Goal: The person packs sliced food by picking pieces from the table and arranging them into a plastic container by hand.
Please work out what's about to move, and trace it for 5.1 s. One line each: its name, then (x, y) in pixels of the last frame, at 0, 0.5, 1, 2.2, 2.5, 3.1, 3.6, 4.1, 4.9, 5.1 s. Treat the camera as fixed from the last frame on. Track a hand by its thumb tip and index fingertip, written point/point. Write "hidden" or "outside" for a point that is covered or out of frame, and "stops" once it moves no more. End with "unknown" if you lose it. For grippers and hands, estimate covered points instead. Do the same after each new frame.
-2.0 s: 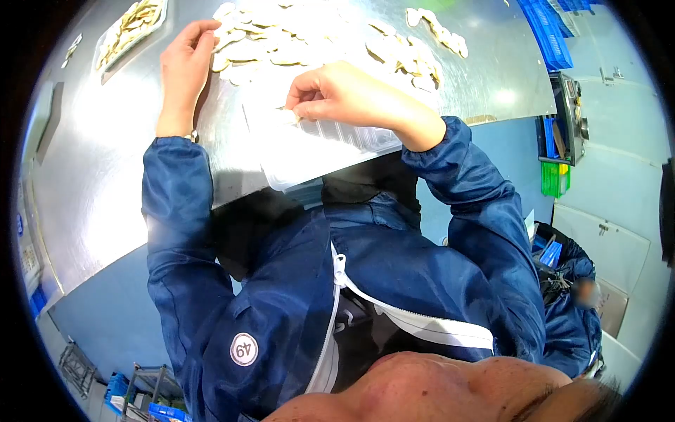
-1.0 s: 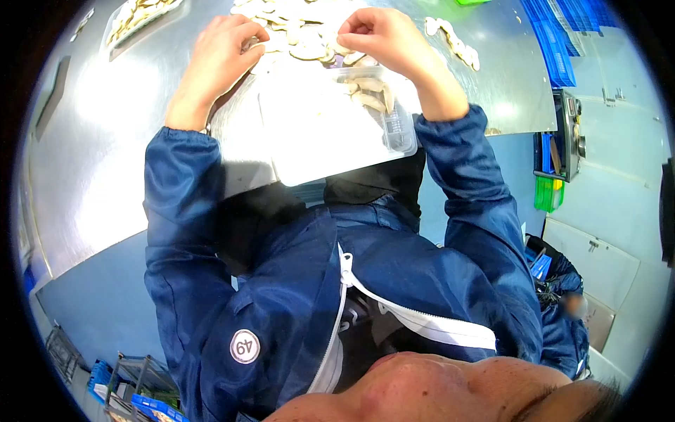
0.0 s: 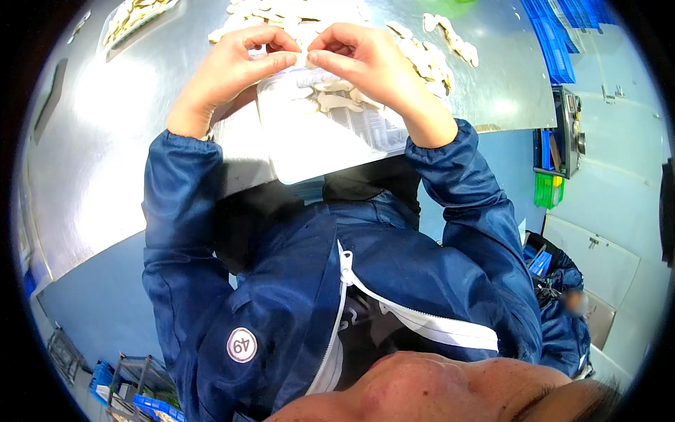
pale mushroom slice: (302, 59) (311, 114) hidden hidden hidden hidden hidden hidden hidden hidden
long thin mushroom slice: hidden hidden (259, 60) (262, 54) (264, 47) (266, 43) (309, 55) (351, 107) hidden hidden
left hand: (291, 56)/(293, 52) (239, 24)/(236, 20) (253, 61)/(251, 49) (256, 61)/(244, 54) (262, 53)/(248, 48) (266, 47)/(262, 40) (292, 59)/(301, 41) (263, 30)/(266, 16) (243, 48)/(239, 35) (246, 47)/(238, 39)
right hand: (312, 58)/(314, 50) (322, 130)/(320, 124) (311, 52)/(315, 42) (316, 49)/(326, 42) (317, 48)/(325, 40) (351, 146)/(352, 139) (326, 81)/(328, 64) (359, 114)/(359, 108) (292, 32)/(302, 21) (309, 27)/(314, 22)

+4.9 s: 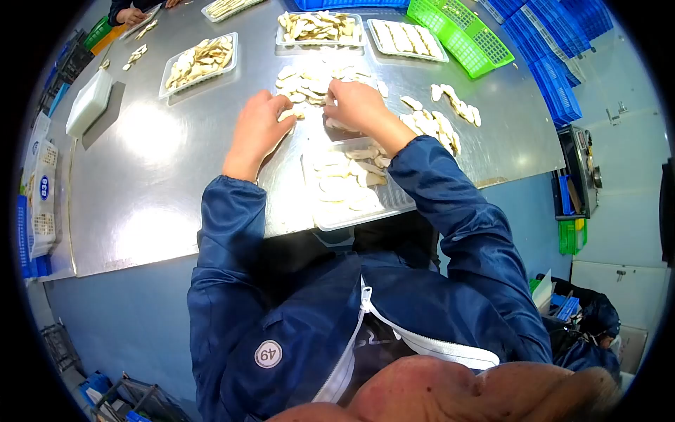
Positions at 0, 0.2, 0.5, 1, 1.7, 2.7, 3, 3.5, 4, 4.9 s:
brown-tipped mushroom slice: (290, 114) (292, 115) (295, 117) (280, 109) (323, 113) (406, 188) stops
pale mushroom slice: hidden hidden (336, 105) (343, 95) (388, 173) hidden hidden hidden hidden hidden
pale mushroom slice: hidden hidden hidden hidden hidden hidden hidden hidden (372, 124) (381, 183)
left hand: (291, 119)/(287, 108) (292, 119)/(286, 111) (297, 117)/(287, 113) (293, 107)/(288, 101) (314, 116)/(315, 104) (313, 107)/(315, 98) (307, 104)/(309, 96) (305, 104)/(308, 97) (280, 90)/(280, 83) (281, 93)/(282, 86)
right hand: (327, 109)/(334, 99) (340, 105)/(344, 100) (342, 111)/(351, 105) (355, 100)/(353, 94) (400, 175)/(402, 170) (410, 184)/(407, 179) (410, 184)/(410, 179) (412, 185)/(414, 179) (379, 121)/(379, 112) (387, 187)/(383, 181)

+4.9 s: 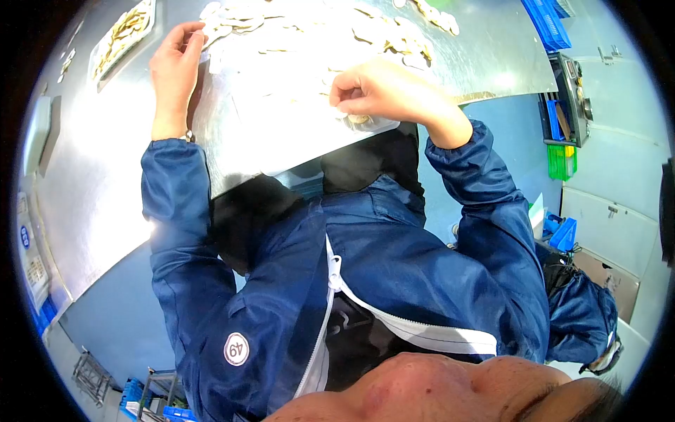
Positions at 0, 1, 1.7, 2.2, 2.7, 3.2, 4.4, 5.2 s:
right hand: (343, 110)/(337, 103) outside (380, 73)/(376, 59) (378, 97)/(382, 91) (370, 96)/(378, 91) (312, 30)/(315, 27) (374, 71)/(387, 71) (341, 44)/(341, 35)

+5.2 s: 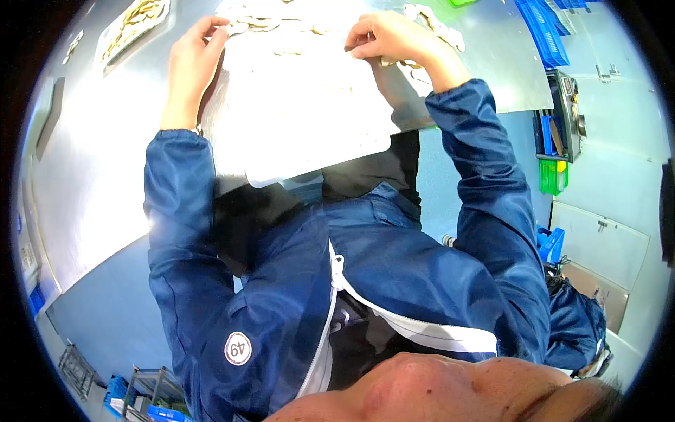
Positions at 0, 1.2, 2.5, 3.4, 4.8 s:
clear plastic container: (314, 120) (314, 120) (307, 126) (297, 120) (297, 120)
white mushroom slice: hidden hidden hidden (251, 24) (238, 55)
left hand: (223, 29)/(223, 22) (226, 24)/(226, 24) (226, 47)/(218, 45) (221, 39)/(210, 42) (220, 59)/(213, 56)
right hand: (354, 52)/(354, 44) (296, 151)/(290, 146) (376, 110)/(382, 88) (262, 22)/(269, 17) (257, 63)/(261, 49)

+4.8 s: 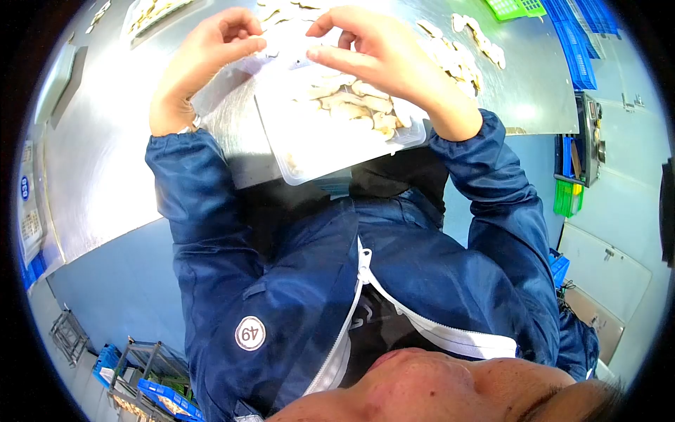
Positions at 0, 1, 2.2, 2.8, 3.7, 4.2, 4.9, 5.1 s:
white mushroom slice: (287, 44) (299, 117) hidden hidden hidden hidden hidden hidden
white mushroom slice: hidden hidden (270, 19) (330, 34) hidden hidden hidden hidden
left hand: (266, 46)/(257, 41) (279, 25)/(284, 17) (265, 25)/(255, 26) (268, 23)/(259, 23) (304, 32)/(296, 33) (301, 24)/(298, 20) (267, 12)/(263, 9) (265, 12)/(259, 11)
right hand: (311, 58)/(315, 42) (305, 119)/(308, 112) (290, 41)/(292, 38) (342, 45)/(338, 36) (353, 86)/(359, 69) (378, 64)/(373, 54) (367, 49)/(369, 43) (349, 46)/(349, 38)

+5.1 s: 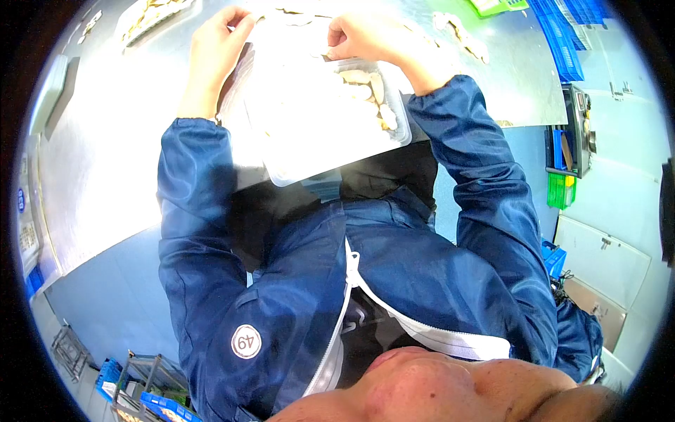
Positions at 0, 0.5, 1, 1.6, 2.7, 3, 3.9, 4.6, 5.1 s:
small mushroom slice: hidden (324, 42) (360, 63) (361, 108) hidden hidden hidden hidden hidden
left hand: (251, 18)/(246, 17) (254, 16)/(250, 16) (251, 18)/(247, 18) (250, 21)/(245, 19) (209, 139)/(204, 129) (210, 144)/(209, 133) (210, 149)/(209, 134) (309, 22)/outside (305, 86)/(288, 89)
right hand: (333, 47)/(334, 40) (322, 44)/(330, 33) (369, 63)/(360, 49) (373, 113)/(369, 100) outside outside outside (534, 0)/outside (464, 70)/(438, 70)

